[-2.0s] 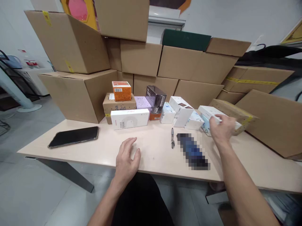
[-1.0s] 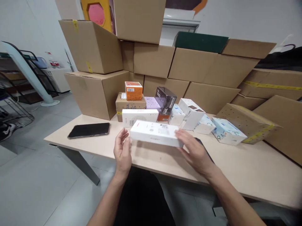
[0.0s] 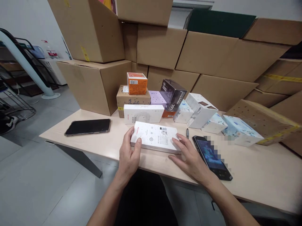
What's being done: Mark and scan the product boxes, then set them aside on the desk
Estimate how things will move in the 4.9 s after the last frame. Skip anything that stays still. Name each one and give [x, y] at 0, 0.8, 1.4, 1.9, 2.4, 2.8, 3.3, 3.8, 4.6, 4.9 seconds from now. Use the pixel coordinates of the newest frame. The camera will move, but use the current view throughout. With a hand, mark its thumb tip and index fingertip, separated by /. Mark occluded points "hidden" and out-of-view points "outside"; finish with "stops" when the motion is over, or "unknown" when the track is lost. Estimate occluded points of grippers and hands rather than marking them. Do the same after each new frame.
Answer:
pen: [187, 134] [187, 134] [187, 134] [187, 134] [188, 135] [187, 132] [206, 136] [188, 142] [189, 141] [199, 142]
left hand: [139, 139]/[134, 127] [138, 138]/[133, 126] [139, 139]/[132, 125] [143, 141]/[139, 131] [141, 138]/[140, 133] [140, 138]/[140, 133] [139, 139]/[141, 136] stops
right hand: [173, 154]/[172, 139] [178, 143]/[178, 134] [180, 143]/[181, 130] [175, 148]/[177, 133] [187, 139]/[187, 134] [192, 141]/[185, 134] [204, 131]/[201, 130] [184, 138]/[177, 139] [181, 136]/[175, 139] [188, 135]/[182, 135]

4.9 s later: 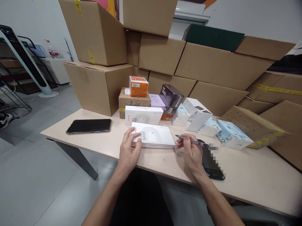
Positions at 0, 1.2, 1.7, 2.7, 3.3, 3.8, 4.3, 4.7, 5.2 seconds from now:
pen: [195, 142] [183, 149] stops
black handheld scanner: [209, 161] [202, 153] [185, 147] [180, 148] [179, 148] [180, 148] [214, 160] [222, 163] [234, 167]
left hand: [140, 139]/[141, 135] [162, 151]/[168, 145] [168, 152]/[170, 139] [170, 153]/[170, 138] [169, 152]/[170, 138] [167, 151]/[168, 138] [162, 152]/[167, 143] [143, 140]/[136, 127] [142, 140]/[137, 130]
right hand: [185, 136]/[180, 137] [197, 158]/[210, 151] [176, 156]/[192, 143] [175, 159]/[190, 144] [174, 160]/[190, 144] [176, 160]/[191, 144] [206, 166]/[223, 154] unknown

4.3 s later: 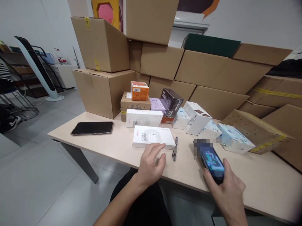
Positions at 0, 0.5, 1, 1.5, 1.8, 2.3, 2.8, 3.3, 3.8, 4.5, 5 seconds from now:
white power bank box: [154, 136] [155, 136] [154, 134] [177, 114] [191, 102] [190, 107] stops
black handheld scanner: [211, 162] [217, 165] [225, 168] stops
blue and white tissue pack: [210, 131] [210, 131] [210, 131] [210, 131] [210, 131] [210, 131] [216, 130] [190, 131] [157, 136] [158, 135] [161, 143]
left hand: [161, 154]/[166, 145] [143, 142]/[136, 129] [142, 142]/[137, 132] [138, 140]/[135, 131] [141, 142]/[139, 133] [143, 143]/[142, 136] [143, 144]/[143, 138] [136, 134]/[135, 129] [140, 132]/[143, 130] [141, 138]/[143, 132] [143, 144]/[142, 138]

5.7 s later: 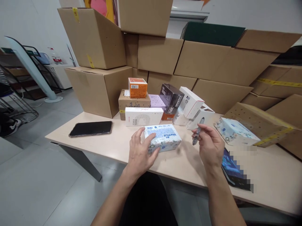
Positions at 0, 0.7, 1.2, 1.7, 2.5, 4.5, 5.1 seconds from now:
pen: [198, 132] [178, 124] [174, 128] [177, 122] [177, 123] [183, 145] [183, 145]
black handheld scanner: [232, 169] [232, 169] [232, 169] [232, 169] [232, 169] [225, 165] [224, 165]
left hand: [156, 147]/[155, 134] [157, 148]/[160, 140] stops
right hand: [198, 131]/[197, 126] [165, 120]/[166, 119] [163, 124]/[161, 121] [162, 124]/[162, 129] [160, 127]/[159, 132] [218, 169]/[240, 163] [218, 165]/[240, 160]

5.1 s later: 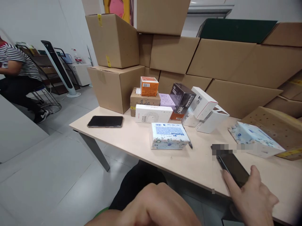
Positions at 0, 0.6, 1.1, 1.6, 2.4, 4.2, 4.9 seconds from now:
black handheld scanner: [233, 168] [187, 149] [173, 144] [173, 143] [210, 148] [214, 154] [214, 154]
blue and white tissue pack: [169, 136] [169, 136] [169, 136] [169, 136] [169, 136] [227, 126] [225, 127]
blue and white tissue pack: [255, 139] [255, 139] [255, 139] [255, 139] [255, 139] [255, 139] [201, 136]
right hand: [227, 168]/[254, 167] [176, 161]/[206, 151] [167, 157]/[189, 146] [167, 156]/[188, 144] [198, 157]/[229, 150] [226, 128]/[236, 126] unknown

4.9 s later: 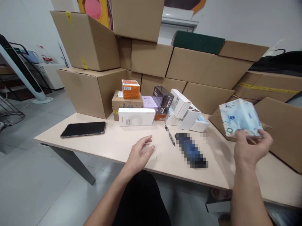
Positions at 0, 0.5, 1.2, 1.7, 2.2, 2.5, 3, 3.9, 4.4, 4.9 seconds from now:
pen: [170, 135] [170, 135] [170, 135] [170, 135] [170, 135] [170, 135] [169, 140] [157, 120] stops
blue and white tissue pack: [182, 133] [149, 136] [151, 132] [151, 129] [149, 132] [148, 133] [147, 134] stops
left hand: [153, 146]/[152, 137] [131, 130]/[133, 126] [141, 139]/[137, 131] [142, 140]/[139, 128] [140, 140]/[138, 131] [140, 139]/[142, 134] [142, 141]/[145, 136] [145, 143]/[146, 134] unknown

